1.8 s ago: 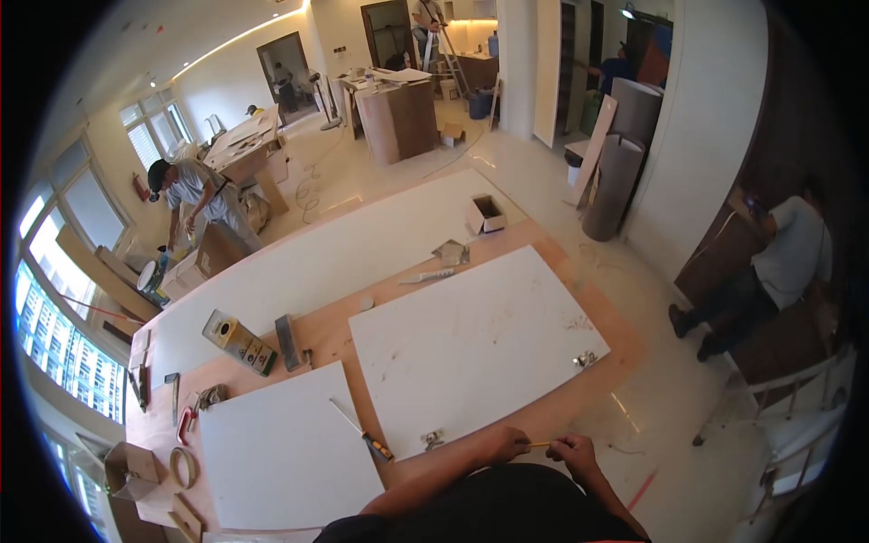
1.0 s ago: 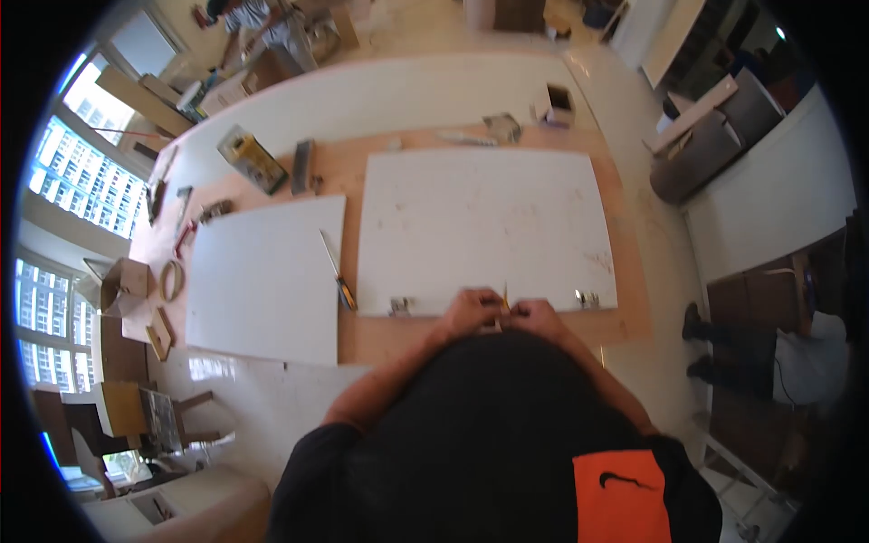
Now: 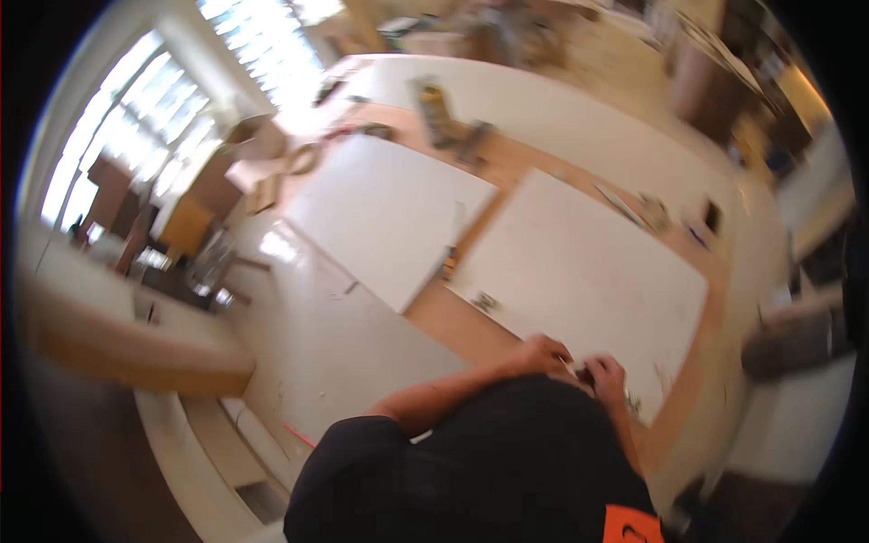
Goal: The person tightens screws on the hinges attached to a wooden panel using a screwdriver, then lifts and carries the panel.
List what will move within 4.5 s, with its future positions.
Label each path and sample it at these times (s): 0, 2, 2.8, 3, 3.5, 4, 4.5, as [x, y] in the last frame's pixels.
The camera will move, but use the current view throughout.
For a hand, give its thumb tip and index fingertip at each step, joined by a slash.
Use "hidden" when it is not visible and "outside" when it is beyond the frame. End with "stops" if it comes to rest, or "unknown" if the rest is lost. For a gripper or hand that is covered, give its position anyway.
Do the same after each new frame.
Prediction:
right hand: [589, 360]/[586, 365] [580, 359]/[574, 359] [637, 389]/[654, 381] [626, 393]/[644, 385] [624, 392]/[633, 394] [741, 363]/[764, 360] [815, 378]/[820, 376]

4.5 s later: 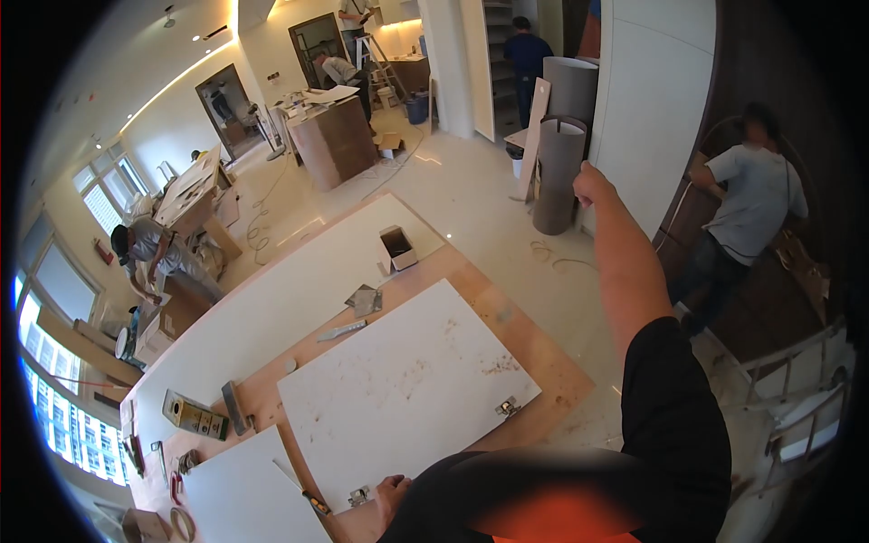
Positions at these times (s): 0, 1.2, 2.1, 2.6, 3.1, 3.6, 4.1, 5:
black and orange screwdriver: [304, 490] [304, 490] [304, 490] [304, 490] [304, 490] [302, 490] [289, 483] [491, 415]
left hand: [407, 479]/[401, 478] [409, 481]/[406, 480] [413, 479]/[410, 479] [406, 480]/[402, 481] [329, 507]/[328, 510] [317, 502]/[312, 507] [295, 494]/[298, 494] [494, 418]/[482, 417]
right hand: [580, 187]/[583, 177] [499, 349]/[506, 346] [497, 420]/[500, 406] [499, 422]/[496, 403] [501, 421]/[499, 405] [499, 419]/[504, 393] [501, 417]/[505, 395] [524, 401]/[520, 386]

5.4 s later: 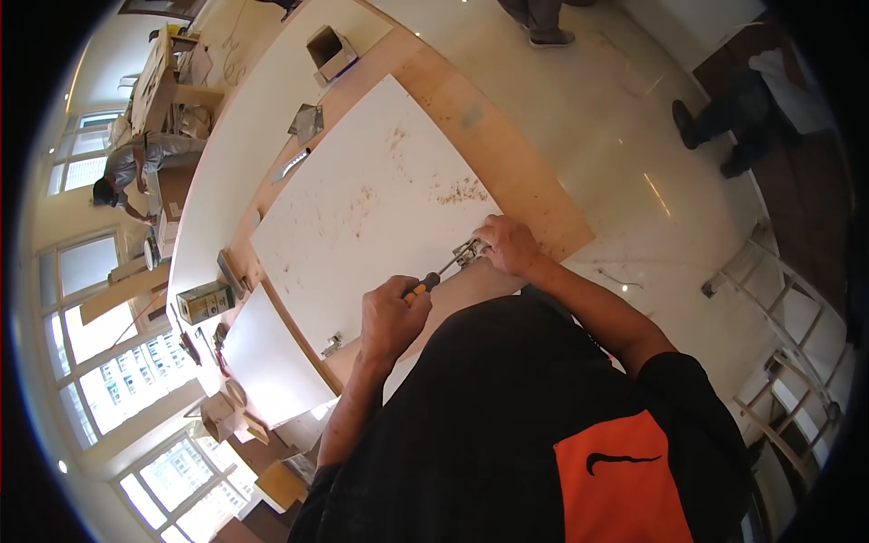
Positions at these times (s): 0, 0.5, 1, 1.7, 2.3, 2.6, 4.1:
black and orange screwdriver: [436, 276] [437, 268] [373, 270] [344, 270] [350, 272] [353, 274] [342, 282]
left hand: [422, 293]/[416, 284] [416, 282]/[412, 273] [366, 297]/[369, 287] [348, 286]/[357, 290] [352, 288]/[361, 296] [357, 292]/[362, 298] [352, 302]/[353, 311]
right hand: [486, 252]/[480, 238] [486, 250]/[479, 238] [463, 195]/[465, 170] [455, 190]/[462, 158] [452, 189]/[464, 157] [466, 194]/[478, 160] [461, 193]/[460, 165]

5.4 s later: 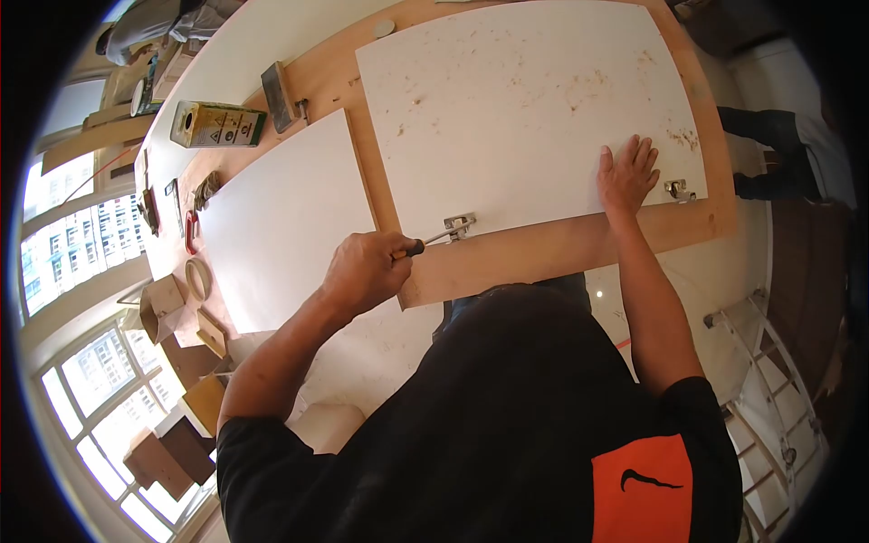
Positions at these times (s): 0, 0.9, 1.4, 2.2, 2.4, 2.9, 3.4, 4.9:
black and orange screwdriver: [424, 244] [414, 239] [429, 242] [433, 235] [429, 237] [432, 237] [430, 241] [349, 255]
left hand: [400, 259]/[412, 246] [397, 250]/[400, 240] [425, 247]/[414, 246] [429, 241]/[431, 231] [428, 229]/[428, 246] [415, 254]/[414, 241] [427, 237]/[423, 250] [358, 278]/[351, 280]

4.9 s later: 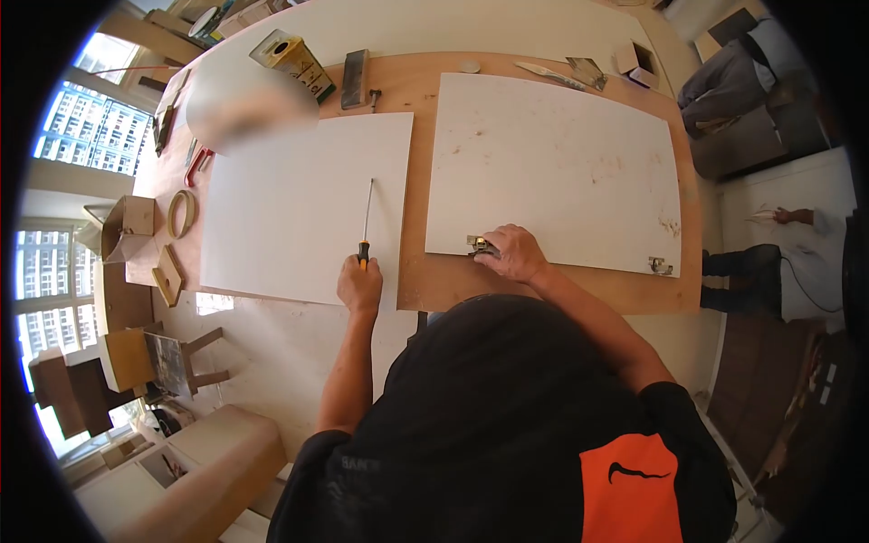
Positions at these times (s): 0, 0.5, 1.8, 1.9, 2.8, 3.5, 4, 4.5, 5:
left hand: [371, 260]/[361, 262] [371, 259]/[351, 248] [462, 237]/[464, 224] [463, 239]/[466, 233] [473, 266]/[479, 245] [431, 246]/[423, 239] [436, 234]/[431, 243] [401, 233]/[384, 221] [366, 256]/[354, 249]
right hand: [483, 262]/[487, 241] [506, 266]/[508, 231] [492, 253]/[500, 237] [494, 253]/[499, 239] [500, 276]/[501, 252] [465, 260]/[472, 248] [470, 260]/[479, 256] [506, 290]/[507, 279] [515, 290]/[514, 274]

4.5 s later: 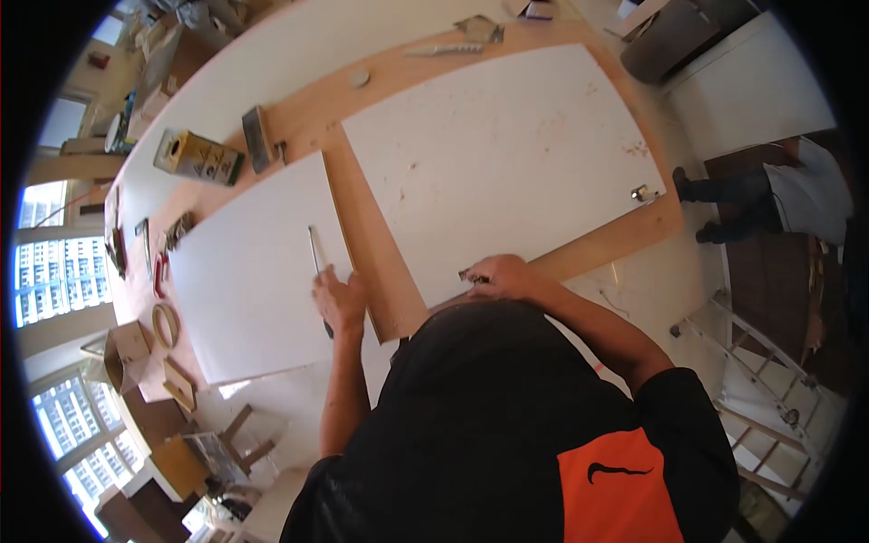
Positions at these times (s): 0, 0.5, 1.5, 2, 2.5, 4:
black and orange screwdriver: [319, 276] [322, 285] [411, 210] [431, 210] [434, 211] [454, 189]
left hand: [352, 277]/[333, 270] [331, 309]/[319, 306] [391, 168]/[375, 160] [417, 165]/[402, 157] [423, 169]/[407, 162] [440, 131]/[439, 137]
right hand: [471, 293]/[471, 280] [481, 289]/[475, 273] [482, 287]/[474, 268] [486, 282]/[476, 267] [484, 282]/[478, 266] [556, 245]/[563, 232]

